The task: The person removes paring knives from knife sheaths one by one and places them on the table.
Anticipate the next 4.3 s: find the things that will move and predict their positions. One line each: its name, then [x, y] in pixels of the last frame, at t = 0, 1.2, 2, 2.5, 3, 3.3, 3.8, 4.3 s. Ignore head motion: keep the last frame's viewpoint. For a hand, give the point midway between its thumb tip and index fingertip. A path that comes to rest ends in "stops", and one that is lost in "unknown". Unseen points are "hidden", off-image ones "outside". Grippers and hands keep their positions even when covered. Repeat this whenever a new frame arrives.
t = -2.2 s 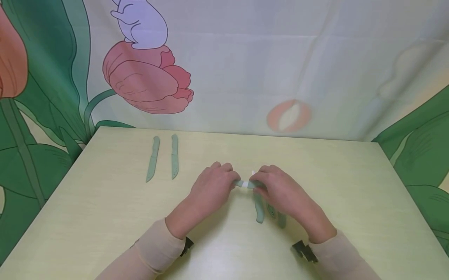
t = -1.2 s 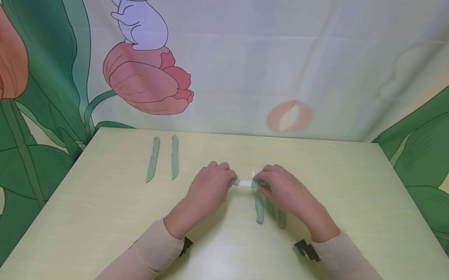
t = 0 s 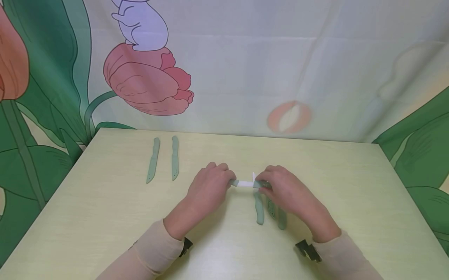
green knife sheath: [264, 184] [271, 182] [261, 182] [249, 192] [245, 198] [245, 206] [246, 211] [246, 212]
green-handled white paring knife: [257, 197] [257, 197] [257, 197] [257, 197] [257, 197] [257, 197] [250, 177] [248, 179]
left hand: [226, 178] [220, 175] [218, 177] [220, 180] [224, 185] [226, 188] stops
right hand: [250, 183] [256, 180] [248, 178] [238, 186] [236, 193] stops

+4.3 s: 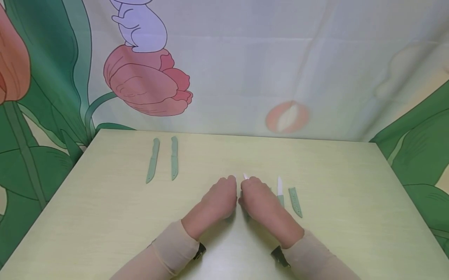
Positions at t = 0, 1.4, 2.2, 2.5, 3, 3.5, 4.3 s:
green-handled white paring knife: [246, 177] [251, 192] stops
green-handled white paring knife: [175, 152] [175, 152] [174, 153] [174, 154] [174, 154] [177, 157] [184, 158]
green knife sheath: [175, 169] [175, 169] [175, 169] [174, 167] [176, 167] [183, 171] [193, 172]
left hand: [227, 188] [200, 160] [176, 142] [176, 142] [176, 142] [177, 142] [180, 144]
right hand: [237, 192] [225, 169] [207, 169] [204, 171] [200, 170] [197, 171] [201, 177]

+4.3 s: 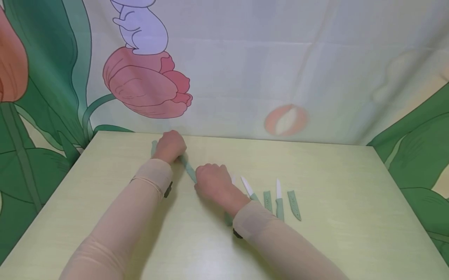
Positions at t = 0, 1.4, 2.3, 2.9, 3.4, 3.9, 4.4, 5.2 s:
green-handled white paring knife: [183, 160] [201, 152] [218, 162] [226, 169] [231, 173] stops
green knife sheath: [192, 174] [218, 164] [238, 166] [247, 172] [252, 174] stops
left hand: [179, 147] [190, 142] [205, 156] [213, 164] [216, 167] [219, 168] [224, 167] [228, 173]
right hand: [200, 180] [224, 169] [240, 165] [247, 169] [249, 171] [250, 174] stops

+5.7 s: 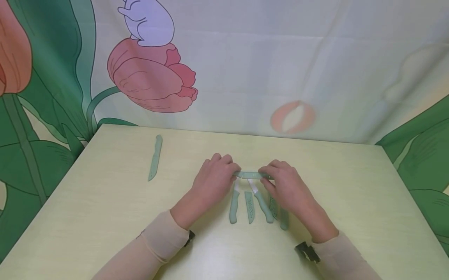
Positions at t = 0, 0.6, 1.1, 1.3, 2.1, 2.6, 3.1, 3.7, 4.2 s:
green-handled white paring knife: [239, 174] [239, 176] [243, 180] [245, 182] stops
green knife sheath: [256, 175] [257, 177] [259, 182] stops
right hand: [251, 173] [251, 173] [246, 177] [246, 179] stops

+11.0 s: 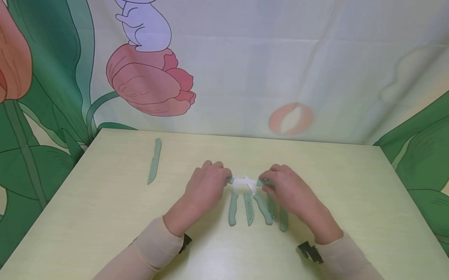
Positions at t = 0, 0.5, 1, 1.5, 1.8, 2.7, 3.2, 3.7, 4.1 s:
green-handled white paring knife: [232, 180] [231, 179] [228, 176] [222, 178] [218, 177] [210, 180] [210, 186] stops
green knife sheath: [267, 183] [268, 182] [268, 182] [266, 182] [259, 182] [231, 184] [220, 190] hidden hidden
left hand: [222, 178] [221, 176] [218, 173] [212, 174] [208, 175] [201, 180] [202, 183] stops
right hand: [253, 181] [254, 180] [255, 180] [254, 179] [247, 178] [222, 181] [216, 188] [215, 191] [215, 192]

